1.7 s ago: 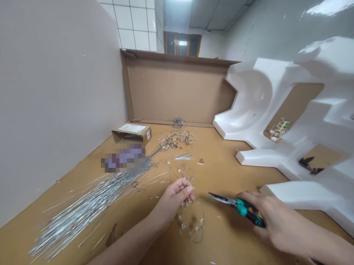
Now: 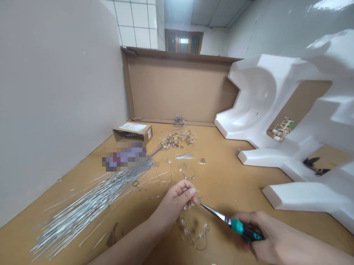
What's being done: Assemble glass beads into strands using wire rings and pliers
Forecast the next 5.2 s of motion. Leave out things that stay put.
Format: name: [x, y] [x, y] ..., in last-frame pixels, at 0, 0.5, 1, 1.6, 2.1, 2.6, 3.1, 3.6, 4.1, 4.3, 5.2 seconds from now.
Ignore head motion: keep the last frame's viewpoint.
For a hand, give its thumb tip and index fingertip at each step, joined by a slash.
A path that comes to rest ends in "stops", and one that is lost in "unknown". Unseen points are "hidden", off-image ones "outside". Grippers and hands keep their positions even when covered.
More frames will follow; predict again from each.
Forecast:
teal-handled needle-nose pliers: [236, 225] [235, 224] [244, 226] [244, 234] [240, 231] [235, 229] [241, 235] [240, 229] [240, 230] [237, 229] [241, 223]
wire ring with glass beads: [196, 227] [196, 229] [201, 215] [198, 218] [197, 219] [197, 221] [198, 219] [202, 220] [203, 221] [203, 225] [203, 226]
left hand: [196, 188]/[194, 194] [197, 189]/[195, 195] [195, 187]/[196, 188] [202, 196]/[203, 203] [201, 197]/[202, 204] [205, 198]/[199, 202] [203, 195]/[199, 201] [205, 202]/[204, 210] [204, 198]/[205, 213] [206, 199]/[204, 215] [206, 200]/[205, 217]
right hand: [258, 246]/[236, 233] [258, 243]/[236, 232] [256, 247]/[238, 234] [265, 257]/[233, 227] unknown

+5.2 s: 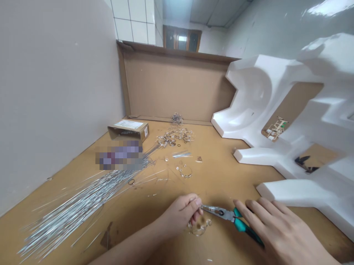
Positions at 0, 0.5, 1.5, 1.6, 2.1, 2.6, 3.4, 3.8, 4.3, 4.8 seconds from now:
teal-handled needle-nose pliers: [237, 219] [238, 220] [229, 204] [230, 203] [236, 197] stops
wire ring with glass beads: [199, 223] [199, 223] [201, 223] [201, 222] [196, 205] [199, 213] [199, 215] [195, 203] [194, 200] [197, 207]
left hand: [202, 198]/[201, 214] [203, 198]/[202, 215] [197, 191]/[197, 207] [197, 191]/[198, 207] [195, 188]/[194, 190] [197, 191]/[194, 194] [195, 188]/[195, 192] [187, 181]/[186, 185] [186, 178]/[185, 185] [190, 184]/[189, 186]
right hand: [267, 227]/[236, 207] [272, 230]/[238, 207] [234, 210]/[231, 197] [231, 209]/[228, 195] [199, 190]/[195, 193] [199, 187]/[195, 195] [202, 188]/[199, 198] [207, 184]/[199, 186] [205, 190]/[200, 186] [201, 192]/[195, 194]

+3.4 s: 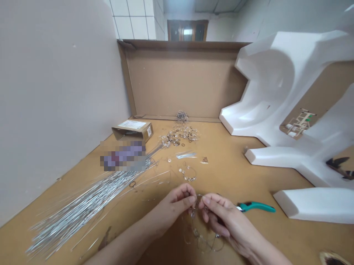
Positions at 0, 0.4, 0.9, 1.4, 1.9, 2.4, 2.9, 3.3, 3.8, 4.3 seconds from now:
wire ring with glass beads: [200, 230] [196, 213] [194, 209] [198, 219] [198, 219] [196, 213] [193, 206] [195, 207] [192, 205] [193, 208]
left hand: [196, 196]/[196, 201] [188, 187]/[187, 191] [187, 184]/[186, 191] [191, 191]/[191, 193] [190, 190]/[190, 191] [192, 189]/[191, 197] [185, 181]/[188, 189] [189, 186]/[190, 195] [187, 184]/[186, 192] [187, 185]/[187, 194]
right hand: [205, 197]/[201, 209] [211, 192]/[202, 193] [208, 199]/[204, 193] [204, 201]/[198, 201] [205, 198]/[198, 199] [205, 203]/[201, 192] [204, 200]/[201, 200] [204, 197]/[207, 213] [209, 195]/[204, 199] [207, 206]/[203, 194]

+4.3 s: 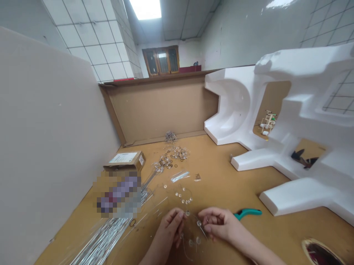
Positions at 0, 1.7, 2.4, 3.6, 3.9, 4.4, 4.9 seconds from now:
wire ring with glass beads: [194, 233] [205, 242] stops
short wire pin: hidden hidden hidden [194, 191] [196, 197] [197, 204] [198, 202]
left hand: [184, 211]/[186, 220] [183, 221]/[187, 221] [183, 219]/[187, 220] unknown
right hand: [204, 228]/[199, 217] [190, 180]/[190, 178] unknown

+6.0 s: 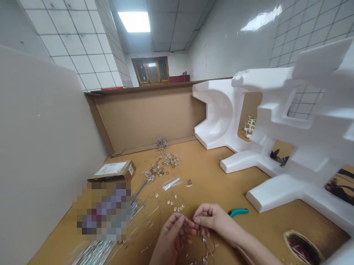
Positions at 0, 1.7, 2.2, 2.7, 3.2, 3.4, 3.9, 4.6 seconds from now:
teal-handled needle-nose pliers: [236, 213] [226, 226] [221, 227] [219, 237] [219, 231] [215, 226] [213, 214] [216, 225]
short wire pin: [190, 220] hidden hidden [183, 224] [182, 226] [182, 222] [182, 211] [191, 221]
left hand: [186, 217]/[186, 223] [195, 228]/[195, 233] [195, 232]/[198, 233] [195, 232]/[199, 231] [196, 233]/[199, 231] [195, 231]/[197, 230] [182, 215]/[184, 215] [190, 224]/[198, 225]
right hand: [195, 221]/[196, 222] [251, 249]/[227, 214] [245, 252]/[227, 241] [242, 261]/[222, 251] [240, 243]/[223, 231] [238, 227]/[216, 212] [234, 213]/[212, 199] [238, 236]/[221, 229]

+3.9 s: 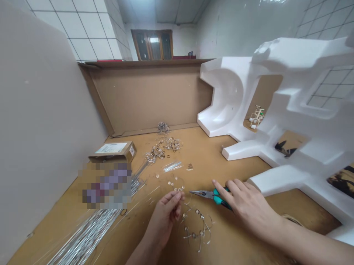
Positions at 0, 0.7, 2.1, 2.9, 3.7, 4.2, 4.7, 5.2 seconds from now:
teal-handled needle-nose pliers: [217, 197] [220, 206] [210, 197] [222, 195] [228, 182] stops
short wire pin: [183, 191] [191, 201] [184, 197] hidden hidden [195, 207] [199, 193] [199, 191]
left hand: [182, 195]/[184, 195] [191, 203]/[198, 205] [185, 198]/[187, 200] [195, 213]/[200, 215] [195, 208]/[193, 208] [193, 209]/[196, 209] [184, 214]/[182, 211] [190, 205]/[190, 210]
right hand: [235, 196]/[214, 182] [237, 217]/[220, 209] [226, 199]/[212, 187] [212, 200]/[206, 191] [202, 196]/[200, 198] [197, 209]/[196, 211] [203, 192]/[201, 197] [203, 188]/[203, 195]

